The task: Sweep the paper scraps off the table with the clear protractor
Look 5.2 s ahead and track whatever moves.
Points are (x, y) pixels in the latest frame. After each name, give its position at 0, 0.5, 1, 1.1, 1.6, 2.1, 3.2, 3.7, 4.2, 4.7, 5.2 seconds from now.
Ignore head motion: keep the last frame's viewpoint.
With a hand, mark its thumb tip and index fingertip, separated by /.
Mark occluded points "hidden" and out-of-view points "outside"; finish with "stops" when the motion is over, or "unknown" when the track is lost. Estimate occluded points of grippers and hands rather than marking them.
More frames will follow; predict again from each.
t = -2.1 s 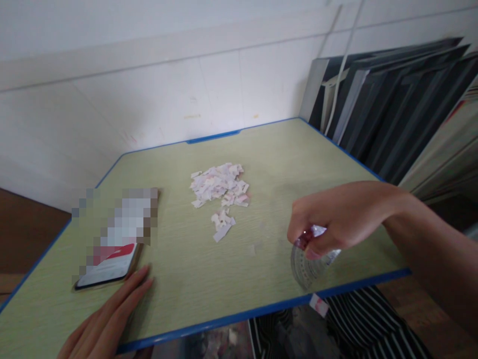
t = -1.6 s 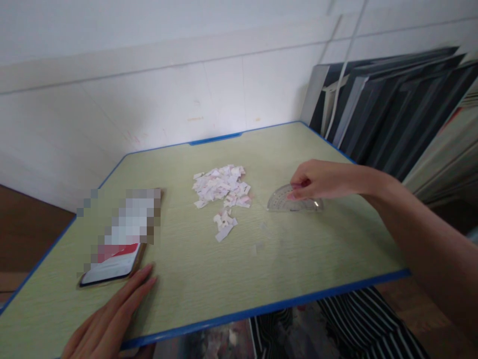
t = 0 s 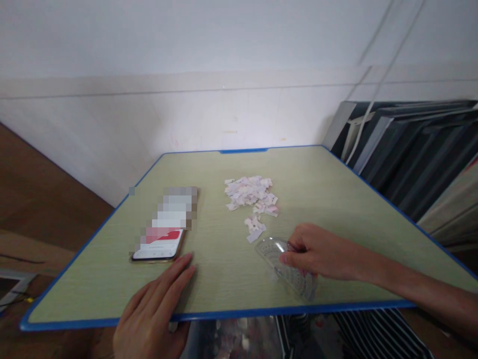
clear plastic protractor: (287, 267) (239, 278) (222, 294) (222, 294) (216, 302) (300, 189) (297, 222) (294, 222) (292, 242) (285, 246) (269, 292)
left hand: (174, 303)/(191, 267) (174, 302)/(183, 259) (175, 301)/(180, 259) (176, 302)/(180, 259) (174, 303)/(181, 260) (173, 306)/(182, 262) (172, 311)/(183, 266) (174, 308)/(184, 266) stops
right hand: (283, 257)/(308, 271) (237, 275)/(258, 275) (225, 298)/(240, 291) (226, 299)/(241, 292) (223, 310)/(245, 306) (297, 187)/(301, 199) (290, 221)/(304, 225) (288, 218)/(303, 224) (287, 238)/(305, 243) (281, 241)/(294, 250) (273, 284)/(287, 294)

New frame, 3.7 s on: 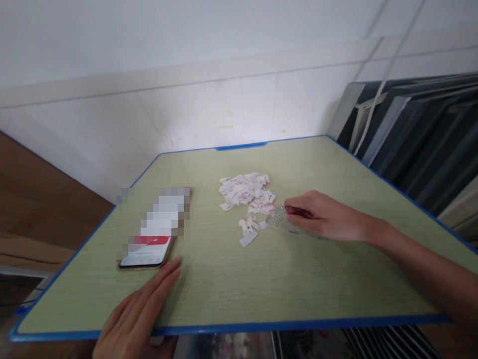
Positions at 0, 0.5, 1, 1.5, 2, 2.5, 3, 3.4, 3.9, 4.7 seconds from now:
clear plastic protractor: (293, 223) (290, 246) (282, 250) (263, 302) (261, 311) (282, 246) (289, 233) (289, 223) (288, 236) (292, 231)
small square paper scrap: (263, 225) (272, 227) stops
long white paper scrap: (249, 238) (249, 238) (249, 238) (249, 238) (249, 238) (249, 238) (249, 238) (249, 238) (257, 248) (276, 249)
right hand: (285, 219)/(302, 225) (283, 241)/(304, 247) (277, 245)/(292, 255) (267, 294)/(283, 305) (268, 318)/(285, 323) (277, 240)/(296, 248) (276, 225)/(293, 233) (280, 222)/(297, 231) (283, 230)/(304, 238) (281, 223)/(301, 231)

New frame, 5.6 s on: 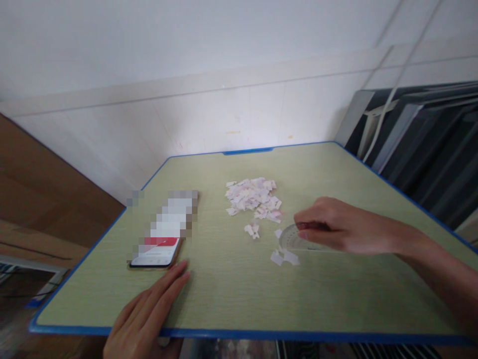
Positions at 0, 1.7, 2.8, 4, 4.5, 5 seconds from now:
clear plastic protractor: (305, 239) (334, 314) (291, 236) (283, 246) (286, 248) (300, 251)
small square paper scrap: (279, 233) (325, 341) hidden hidden hidden hidden
long white paper scrap: (289, 257) (340, 340) hidden hidden hidden hidden
narrow white paper scrap: hidden hidden hidden hidden (254, 252) (266, 259)
right hand: (293, 229)/(317, 237) (346, 319)/(372, 316) (282, 226)/(298, 236) (276, 238)/(295, 247) (275, 238)/(297, 247) (287, 239)/(313, 247)

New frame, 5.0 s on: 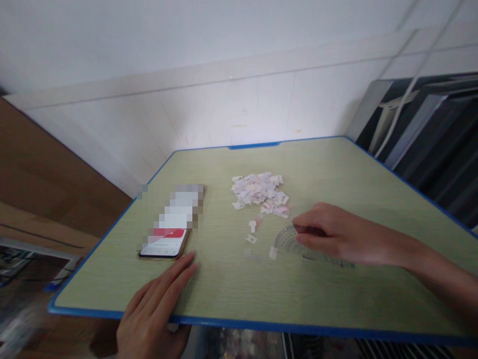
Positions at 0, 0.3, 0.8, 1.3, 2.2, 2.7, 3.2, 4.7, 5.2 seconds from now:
clear plastic protractor: (308, 246) (295, 241) (297, 240) (321, 241) (338, 294) (359, 295) (288, 228) (285, 232) (277, 230)
paper scrap with dark dot: (251, 239) (251, 239) (261, 239) (290, 258) (330, 320) (344, 341) hidden hidden hidden
narrow white paper scrap: (273, 253) (277, 248) (277, 248) (290, 266) (334, 339) hidden hidden hidden hidden
right hand: (295, 234)/(321, 243) (284, 229)/(306, 241) (288, 228)/(307, 238) (309, 234)/(336, 240) (339, 289)/(364, 283) (351, 285)/(377, 280) (282, 226)/(296, 236) (280, 223)/(294, 233) (277, 221)/(287, 233)

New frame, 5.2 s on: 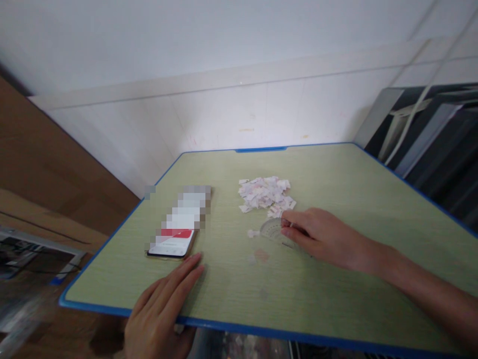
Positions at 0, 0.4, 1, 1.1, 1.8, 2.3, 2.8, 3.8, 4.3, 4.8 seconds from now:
clear plastic protractor: (284, 234) (291, 239) (290, 238) (287, 234) (287, 235) (290, 241) (290, 237) (305, 259) (310, 272) (302, 271)
small white paper strip: (253, 233) (261, 240) (266, 239) (265, 233) (263, 231) (263, 242) (268, 241) stops
right hand: (284, 225)/(294, 238) (292, 229)/(300, 240) (292, 229)/(302, 242) (292, 228)/(300, 240) (291, 226)/(299, 237) (292, 233)/(300, 245) (294, 230)/(304, 244) (304, 256)/(329, 270) (305, 263)/(333, 277) (297, 264)/(319, 276)

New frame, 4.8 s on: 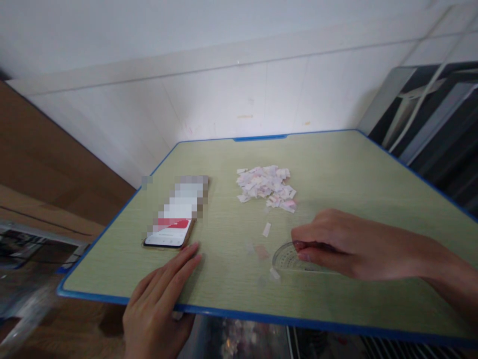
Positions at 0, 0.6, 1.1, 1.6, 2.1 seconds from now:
clear plastic protractor: (300, 259) (301, 244) (302, 235) (327, 264) (363, 308)
small white paper strip: (267, 229) (267, 229) (281, 242) hidden hidden
right hand: (296, 252)/(317, 264) (304, 235)/(320, 248) (304, 228)/(319, 241) unknown

